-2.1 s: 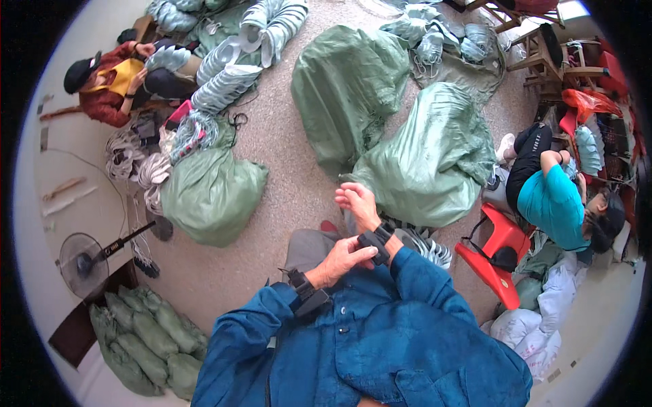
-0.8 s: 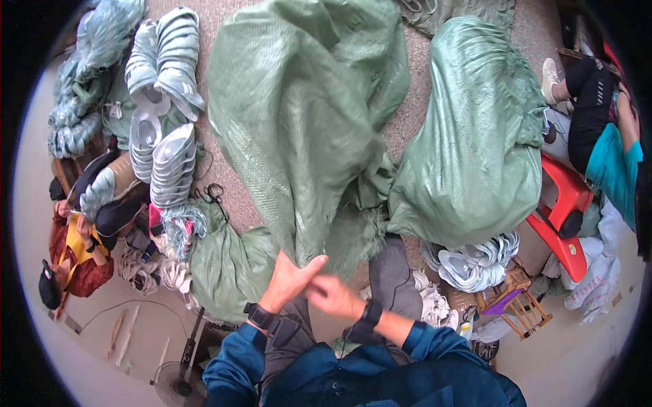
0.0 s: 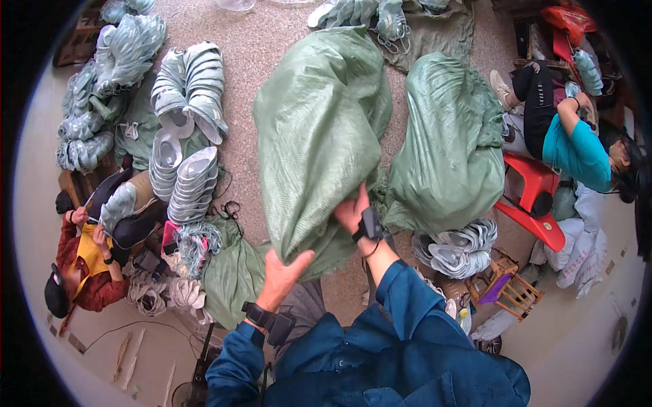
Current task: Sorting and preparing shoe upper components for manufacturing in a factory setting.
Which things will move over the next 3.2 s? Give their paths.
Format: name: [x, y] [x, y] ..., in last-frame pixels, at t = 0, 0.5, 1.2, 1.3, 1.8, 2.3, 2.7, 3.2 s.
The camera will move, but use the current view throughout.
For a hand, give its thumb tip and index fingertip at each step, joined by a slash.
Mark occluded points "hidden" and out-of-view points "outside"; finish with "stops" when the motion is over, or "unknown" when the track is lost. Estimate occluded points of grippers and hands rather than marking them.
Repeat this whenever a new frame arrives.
green woven sack: [318, 142] [348, 116] [329, 85] [317, 89] [318, 108] [332, 143] [304, 135] [379, 181]
bundle of pale blue shoe uppers: hidden hidden hidden hidden hidden [366, 244] [339, 294] [494, 299]
left hand: [307, 250]/[301, 236] [250, 197]/[249, 190] [231, 188]/[223, 165] [231, 195]/[220, 170] [225, 203]/[232, 200] [210, 180]/[224, 177] [143, 128]/[141, 112] [241, 220]/[241, 202]
right hand: [354, 182]/[340, 179] [384, 44]/[388, 28] [316, 137]/[317, 133] [313, 139]/[316, 130] [305, 170]/[307, 166] [370, 309]/[376, 306] [365, 349]/[370, 346] [484, 375]/[477, 373]

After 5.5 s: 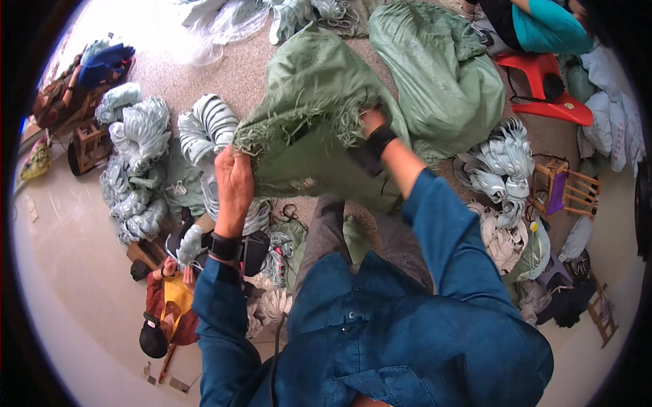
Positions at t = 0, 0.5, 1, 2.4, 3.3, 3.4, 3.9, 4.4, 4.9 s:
green woven sack: [318, 117] [349, 92] [318, 133] [358, 118] [309, 104] [309, 96] [354, 91] [286, 75] [339, 77]
bundle of pale blue shoe uppers: hidden hidden hidden hidden [394, 209] [426, 202] [568, 329] [527, 315] [505, 312]
left hand: [255, 132]/[270, 140] [270, 131]/[275, 120] [240, 124]/[234, 121] [282, 173]/[285, 166] [198, 122]/[201, 114] [213, 115]/[216, 107] [248, 95]/[244, 96] [114, 89]/[117, 79] [314, 13]/[315, 11]
right hand: [357, 115]/[355, 101] [357, 83]/[358, 76] [341, 123]/[338, 118] unknown

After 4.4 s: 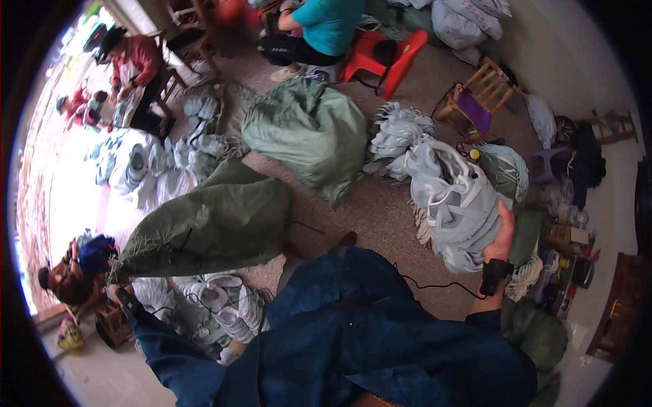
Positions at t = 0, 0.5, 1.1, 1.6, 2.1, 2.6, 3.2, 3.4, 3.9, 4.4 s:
green woven sack: [214, 226] [258, 210] stops
bundle of pale blue shoe uppers: [456, 207] [461, 228] [469, 186] [480, 158] [487, 150] [505, 145] [523, 144] [506, 144] [516, 146] [508, 155]
left hand: [113, 266]/[113, 261] [183, 183]/[184, 180] [297, 201]/[296, 199] [309, 164]/[308, 165] [338, 125]/[333, 130] [333, 61]/[327, 62] [410, 51]/[409, 53] [418, 51]/[417, 52] [471, 69]/[468, 69] [500, 118]/[498, 119]
right hand: [505, 205]/[498, 197] [505, 240]/[498, 232] [494, 206]/[491, 202] [502, 175]/[497, 173] [515, 165]/[505, 166] [543, 167]/[534, 165] [563, 162]/[555, 166] [540, 167]/[533, 171] [527, 157]/[523, 165] [522, 161]/[514, 169]

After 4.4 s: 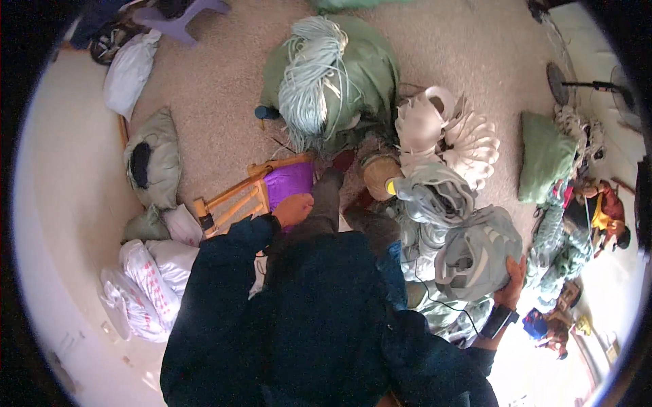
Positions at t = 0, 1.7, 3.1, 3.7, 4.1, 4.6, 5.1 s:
bundle of pale blue shoe uppers: [461, 229] [446, 214] [418, 217] [366, 208] [369, 216] stops
left hand: [308, 207]/[306, 204] [324, 136]/[329, 127] [238, 155]/[240, 154] [340, 164]/[349, 163] [362, 196]/[374, 198] [346, 230]/[362, 226] [334, 229]/[344, 222]
right hand: [509, 258]/[508, 243] [472, 269]/[485, 262] [438, 264]/[453, 253] [328, 232]/[336, 232] [361, 262]/[362, 258] [370, 253]/[372, 243] [389, 260]/[392, 245]

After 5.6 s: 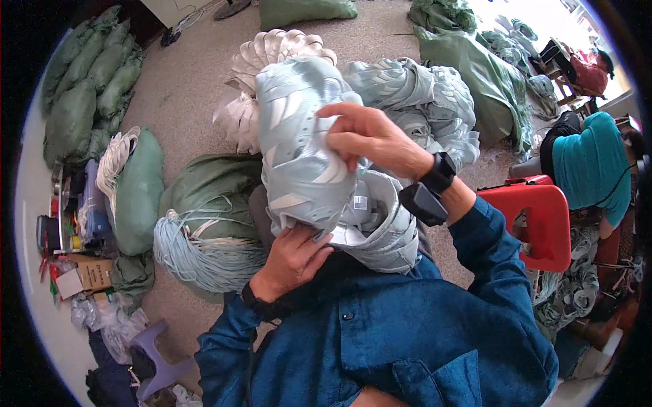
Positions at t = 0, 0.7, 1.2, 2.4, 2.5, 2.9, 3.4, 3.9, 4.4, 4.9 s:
bundle of pale blue shoe uppers: [331, 168] [342, 170] [335, 173] [304, 151] [315, 151] [356, 171] [357, 171] [349, 176] [320, 151] [312, 153]
pale tie string: hidden hidden hidden hidden hidden hidden hidden [334, 177] [320, 172] [312, 176]
left hand: [330, 251]/[330, 235] [325, 199]/[320, 184] [305, 187]/[295, 159] [299, 216]/[312, 185] [313, 214]/[319, 184] [326, 221]/[334, 209] [324, 151]/[327, 144] [327, 171]/[324, 171] [317, 152]/[308, 154] [314, 170]/[307, 172]
right hand: [335, 139]/[320, 120] [426, 156]/[423, 144] [347, 232]/[344, 192] [302, 83]/[307, 77] [334, 65]/[331, 64] [428, 204]/[424, 191] [428, 214]/[422, 202] [413, 222]/[415, 201] [402, 183]/[396, 168] [392, 186]/[390, 180]

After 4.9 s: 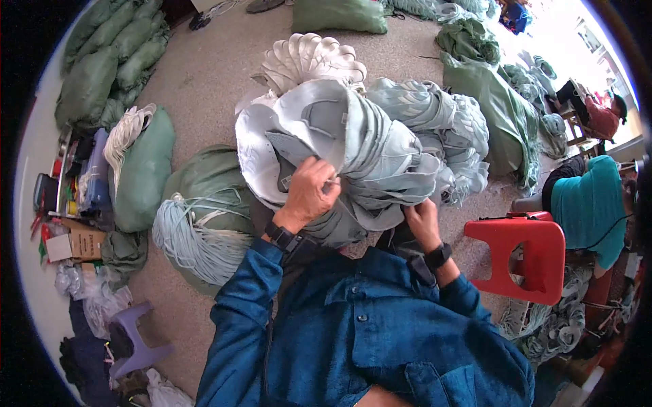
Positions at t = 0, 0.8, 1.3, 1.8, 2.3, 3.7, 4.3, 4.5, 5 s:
bundle of pale blue shoe uppers: [334, 161] [342, 167] [339, 168] [336, 168] [343, 170] stops
pale tie string: [333, 183] [337, 190] [333, 174] [333, 178] [342, 168] [336, 165] [336, 177] [337, 176] [337, 184]
left hand: [336, 178]/[329, 179] [335, 186]/[336, 180] [317, 174]/[327, 163] [320, 180]/[323, 164] [331, 194]/[331, 183] [326, 153]/[333, 158] [318, 159]/[325, 160] [317, 159]/[324, 160] [327, 158]/[331, 160]
right hand: [405, 205]/[402, 198] [394, 199]/[394, 194] [354, 168]/[345, 159] [350, 173]/[350, 171] [374, 96]/[378, 107] [346, 180]/[341, 176] [358, 206]/[349, 207] [359, 208]/[350, 209] [351, 264]/[344, 264]

